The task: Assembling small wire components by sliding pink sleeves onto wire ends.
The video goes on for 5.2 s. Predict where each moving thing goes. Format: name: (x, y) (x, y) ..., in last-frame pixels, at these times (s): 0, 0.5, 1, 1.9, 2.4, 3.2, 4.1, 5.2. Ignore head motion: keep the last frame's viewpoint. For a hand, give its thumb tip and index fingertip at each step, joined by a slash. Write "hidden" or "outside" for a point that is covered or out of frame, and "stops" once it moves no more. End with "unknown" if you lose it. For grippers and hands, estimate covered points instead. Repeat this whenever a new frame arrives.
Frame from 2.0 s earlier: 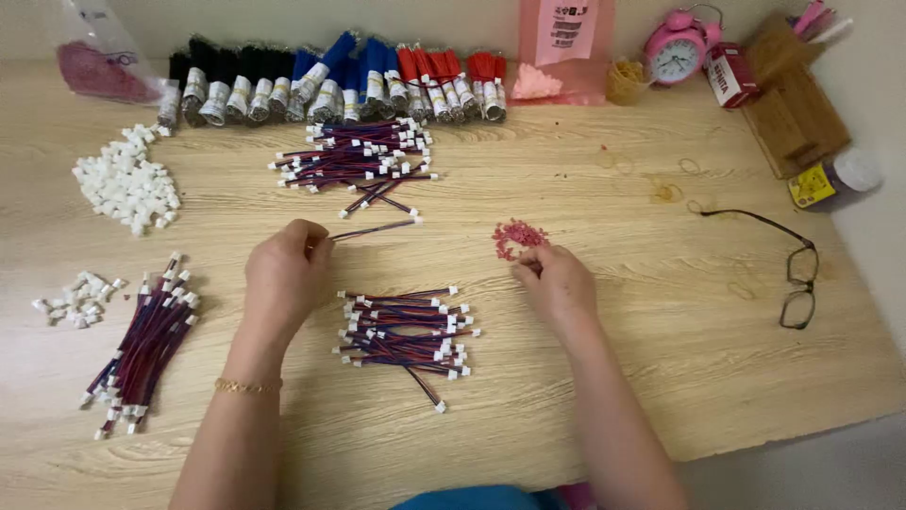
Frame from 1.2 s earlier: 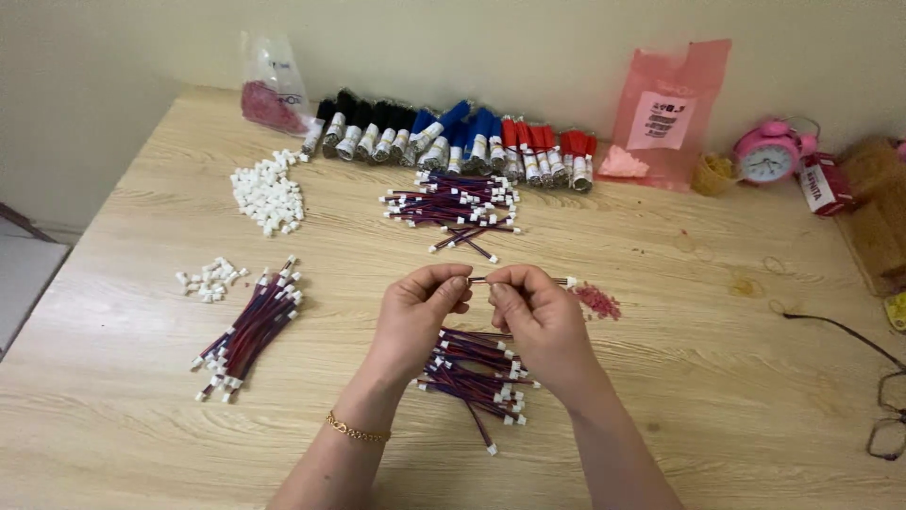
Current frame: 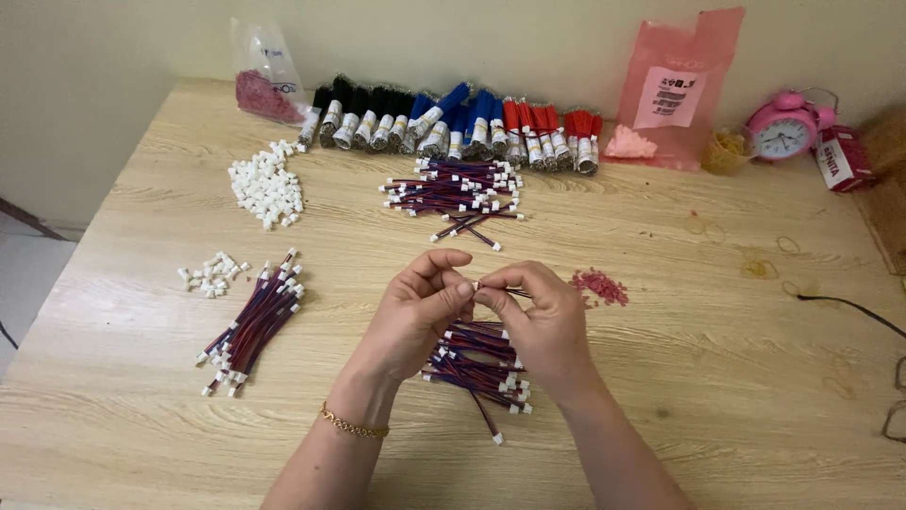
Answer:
red and blue wire with white connectors: (517, 292) (514, 299) (502, 314) hidden hidden hidden hidden hidden
red and blue wire with white connectors: hidden hidden hidden (471, 223) (488, 227) (514, 266) (516, 277) (519, 283)
left hand: (469, 286)/(467, 260) (469, 290)/(464, 258) (468, 318)/(472, 286) (451, 215)/(450, 208) (454, 247)/(442, 236) (470, 266)/(472, 256) (479, 279)/(473, 256) (482, 280)/(477, 256)
right hand: (478, 290)/(482, 285) (481, 298)/(479, 290) (476, 320)/(462, 310) (600, 325)/(601, 317) (609, 317)/(611, 310) (560, 279)/(551, 274) (509, 286)/(504, 278) (495, 280)/(491, 277)

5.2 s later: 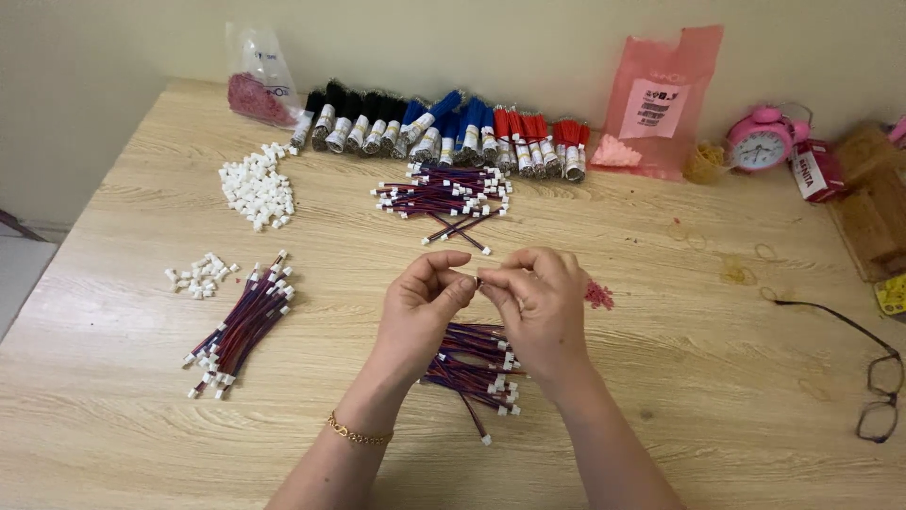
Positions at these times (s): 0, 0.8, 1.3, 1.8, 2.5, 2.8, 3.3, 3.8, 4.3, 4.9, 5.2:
red and blue wire with white connectors: (507, 283) (510, 304) (510, 305) (506, 300) hidden hidden hidden hidden hidden hidden hidden
red and blue wire with white connectors: (463, 235) (463, 235) (463, 235) (463, 235) (463, 235) (460, 229) (457, 225) (452, 251) (443, 252) (428, 255) (507, 252)
left hand: (471, 281)/(466, 257) (470, 294)/(465, 263) (466, 293)/(464, 266) (459, 292)/(457, 262) (421, 243)/(428, 231) (447, 225)/(445, 215) (433, 223)/(428, 220) (447, 268)/(438, 258) (440, 263)/(449, 252) (437, 270)/(445, 254) (469, 297)/(462, 258)
right hand: (484, 280)/(480, 277) (475, 299)/(470, 293) (479, 300)/(472, 294) (477, 299)/(466, 285) (483, 314)/(473, 301) (602, 328)/(595, 313) (597, 330)/(594, 323) (569, 352)/(568, 347) (579, 325)/(583, 323) (492, 318)/(484, 307) (472, 301)/(470, 297)

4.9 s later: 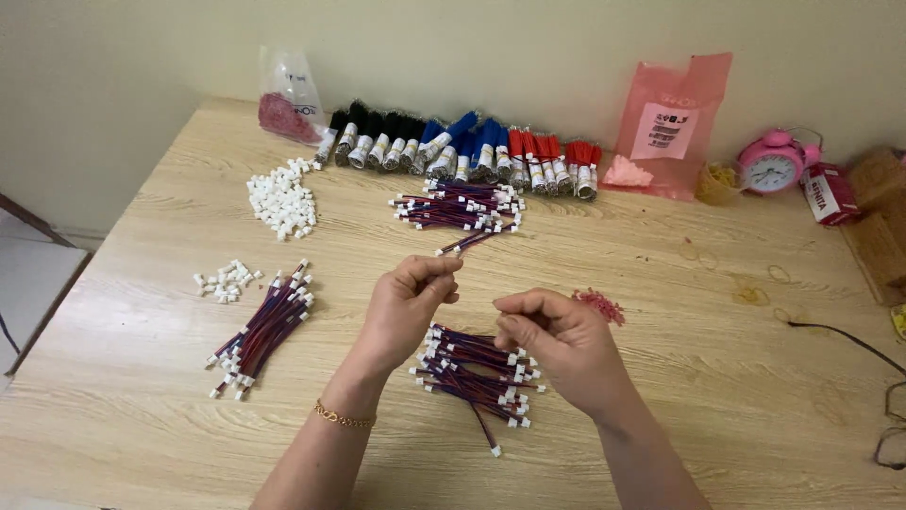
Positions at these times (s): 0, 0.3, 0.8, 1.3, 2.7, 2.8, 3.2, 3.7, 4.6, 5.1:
red and blue wire with white connectors: (442, 265) (520, 262) (509, 317) (521, 310) (532, 322) (531, 319) (525, 320) (527, 314) (525, 322) (511, 342)
left hand: (450, 278)/(459, 263) (481, 304)/(475, 268) (482, 316)/(479, 276) (483, 313)/(483, 281) (490, 319)/(486, 285) (489, 318)/(485, 285) (492, 315)/(486, 280) (489, 314)/(485, 275) (489, 324)/(487, 290) (476, 355)/(481, 311)
right hand: (503, 324)/(496, 313) (484, 306)/(483, 302) (487, 313)/(484, 314) (493, 309)/(490, 299) (502, 315)/(492, 312) (498, 318)/(493, 314) (498, 314)/(492, 310) (498, 312)/(492, 309) (493, 323)/(488, 317) (483, 349)/(473, 342)

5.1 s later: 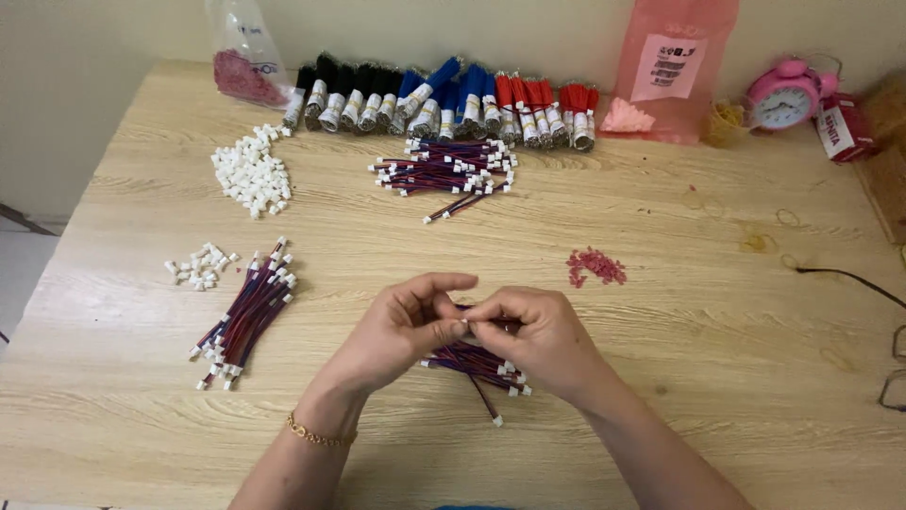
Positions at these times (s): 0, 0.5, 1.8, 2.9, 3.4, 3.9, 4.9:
red and blue wire with white connectors: (457, 205) (464, 201) (452, 233) (509, 290) (514, 292) (484, 304) (486, 293)
left hand: (468, 332)/(471, 284) (453, 216)/(451, 207) (441, 236)/(444, 224) (470, 275)/(464, 255) (474, 287)/(469, 261) (421, 255)/(423, 240) (465, 217)/(468, 209)
right hand: (474, 327)/(463, 321) (600, 304)/(591, 291) (556, 292)/(557, 272) (479, 281)/(473, 276) (486, 297)/(483, 283) (462, 296)/(453, 290) (615, 312)/(603, 296)

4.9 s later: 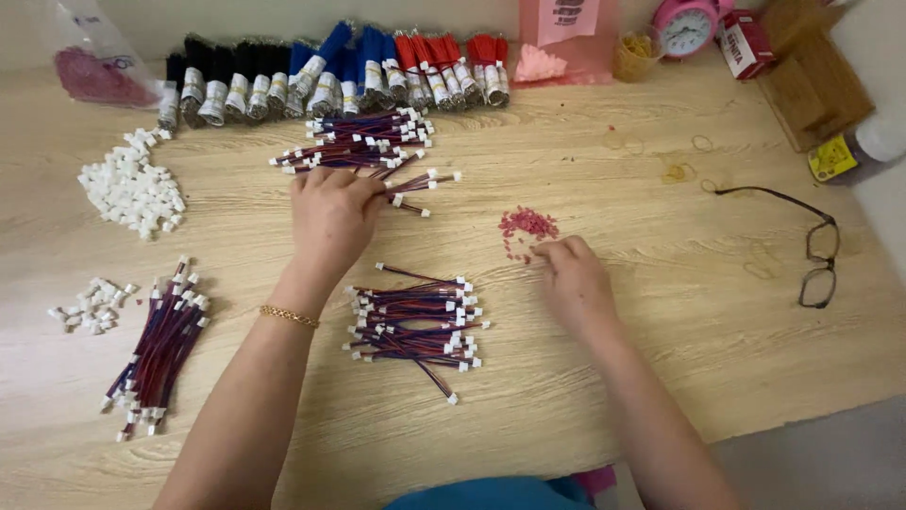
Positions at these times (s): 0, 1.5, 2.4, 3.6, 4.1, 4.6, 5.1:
red and blue wire with white connectors: (396, 187) (409, 184) (440, 259) (440, 293) (384, 299) hidden hidden
left hand: (381, 201)/(381, 192) (371, 211)/(366, 206) (398, 261)/(390, 242) (406, 302)/(395, 264) (338, 231)/(332, 215) (323, 218)/(325, 204) (319, 218)/(317, 200)
right hand: (549, 270)/(535, 256) (475, 280)/(471, 259) (413, 269)/(409, 258) (412, 303)/(401, 296) (396, 307)/(375, 299) (537, 283)/(533, 273) (514, 263)/(520, 262)

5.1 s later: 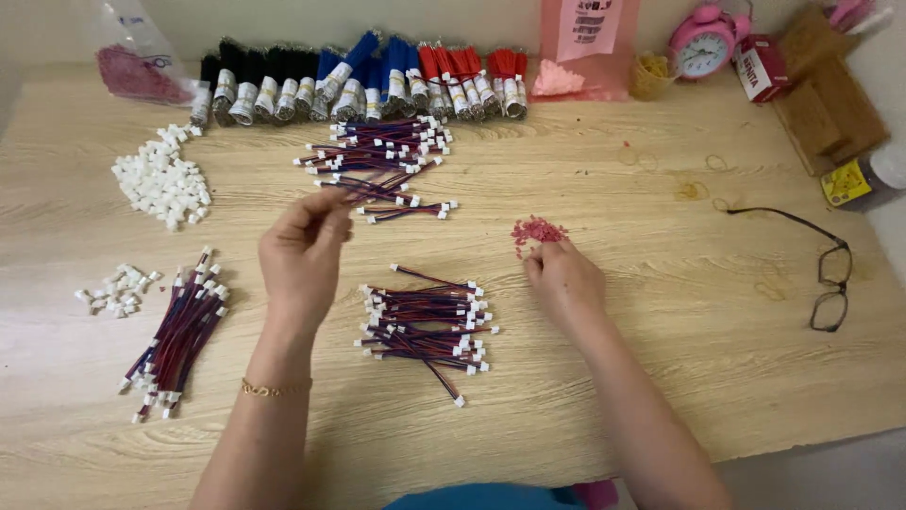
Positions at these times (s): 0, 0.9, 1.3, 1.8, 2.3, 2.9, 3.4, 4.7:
red and blue wire with white connectors: (385, 186) (459, 241) (450, 254) (457, 272) (466, 283) (460, 290) (419, 293) hidden
red and blue wire with white connectors: hidden hidden hidden hidden hidden hidden (357, 199) (388, 197)
left hand: (345, 212)/(344, 194) (407, 254)/(407, 243) (410, 259)/(405, 238) (425, 272)/(415, 239) (426, 280)/(420, 247) (427, 299)/(425, 265) (328, 209)/(326, 193) (357, 197)/(358, 195)
right hand: (527, 267)/(534, 267) (465, 282)/(456, 277) (441, 271)/(435, 264) (432, 271)/(430, 269) (426, 287)/(427, 282) (434, 300)/(423, 294) (407, 303)/(391, 299) (519, 257)/(528, 259)

